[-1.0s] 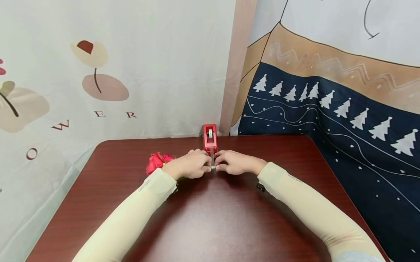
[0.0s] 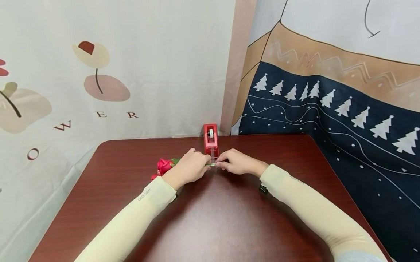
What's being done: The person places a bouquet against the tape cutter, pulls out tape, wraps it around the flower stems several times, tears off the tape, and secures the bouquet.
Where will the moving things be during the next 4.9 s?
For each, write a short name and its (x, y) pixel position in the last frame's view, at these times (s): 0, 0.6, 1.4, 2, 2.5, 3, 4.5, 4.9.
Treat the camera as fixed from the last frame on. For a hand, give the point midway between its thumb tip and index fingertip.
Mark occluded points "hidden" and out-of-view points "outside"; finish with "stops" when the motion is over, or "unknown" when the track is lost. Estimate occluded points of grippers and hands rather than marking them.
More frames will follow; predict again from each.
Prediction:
bouquet of red and pink roses: (169, 165) (171, 157) (173, 155) (172, 155) (171, 155) stops
right hand: (211, 167) (210, 164) (210, 162) (209, 163) (209, 161) (206, 153) stops

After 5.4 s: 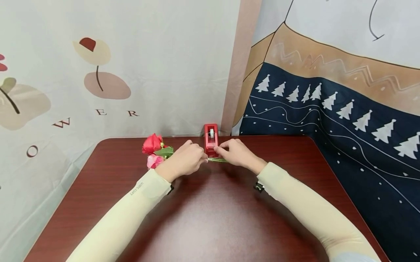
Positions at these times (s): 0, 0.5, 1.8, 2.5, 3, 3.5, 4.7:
bouquet of red and pink roses: (164, 153) (165, 148) (187, 123) (189, 117) (188, 114) (188, 115) (188, 119)
left hand: (199, 163) (199, 162) (208, 152) (205, 153) stops
right hand: (210, 153) (212, 165) (214, 157) (216, 154) (215, 154) (214, 154) (212, 157)

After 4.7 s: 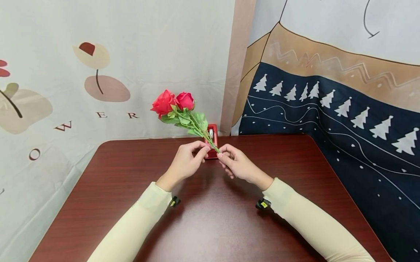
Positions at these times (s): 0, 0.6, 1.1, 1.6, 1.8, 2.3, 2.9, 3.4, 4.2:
bouquet of red and pink roses: (186, 119) (183, 120) (185, 121) (184, 121) (185, 121) (185, 122) (185, 121) (187, 125) (184, 136)
left hand: (204, 150) (204, 149) (204, 150) (205, 149) (205, 149) (205, 149) (203, 146) (202, 149) (187, 154)
right hand: (211, 157) (211, 156) (211, 157) (210, 156) (210, 155) (210, 154) (211, 153) (207, 160) (206, 168)

